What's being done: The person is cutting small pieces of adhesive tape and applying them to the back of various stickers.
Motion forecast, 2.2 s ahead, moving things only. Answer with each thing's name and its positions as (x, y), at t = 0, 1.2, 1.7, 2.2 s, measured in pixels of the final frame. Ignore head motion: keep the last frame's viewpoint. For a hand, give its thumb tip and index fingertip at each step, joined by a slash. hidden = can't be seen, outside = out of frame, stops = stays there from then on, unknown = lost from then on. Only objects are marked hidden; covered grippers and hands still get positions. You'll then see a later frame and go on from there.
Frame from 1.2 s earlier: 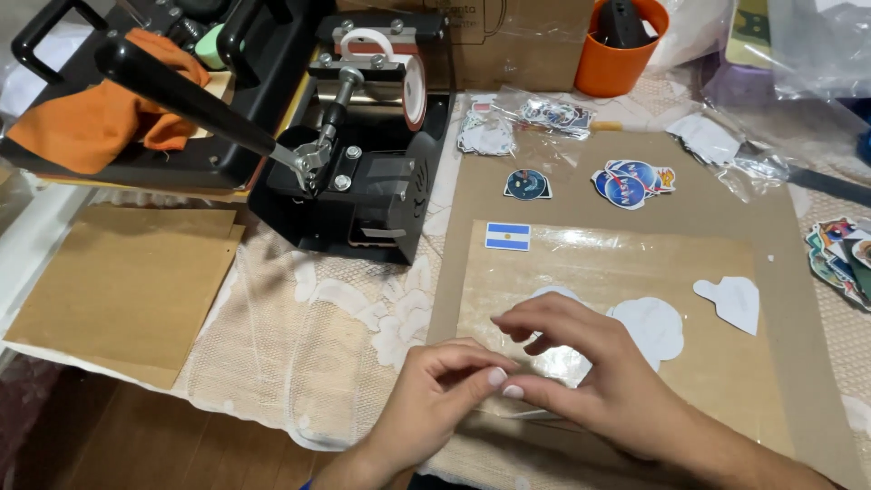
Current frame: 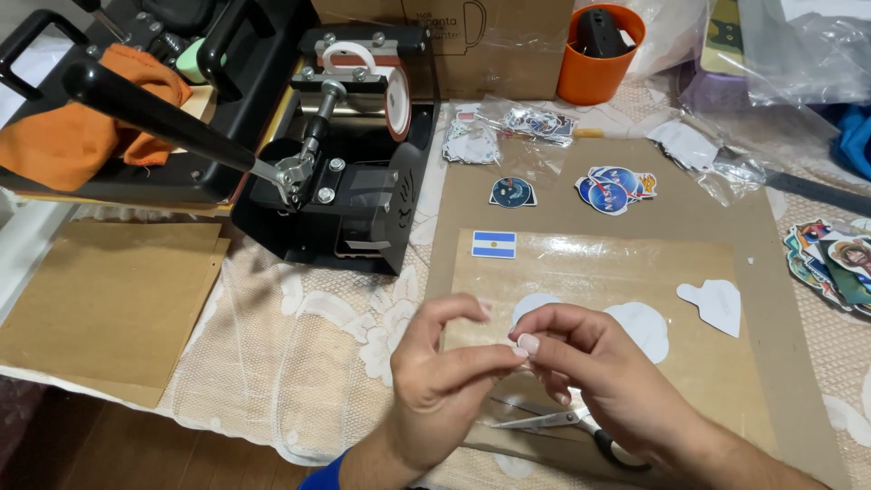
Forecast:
small piece of clear adhesive tape: (520, 350) (483, 366) hidden hidden
left hand: (510, 356)/(518, 352) (471, 385)/(479, 364) (243, 478)/(233, 481) (325, 289)/(318, 270)
right hand: (523, 343)/(515, 344) (489, 376)/(471, 336) (536, 387)/(502, 347) (585, 375)/(548, 335)

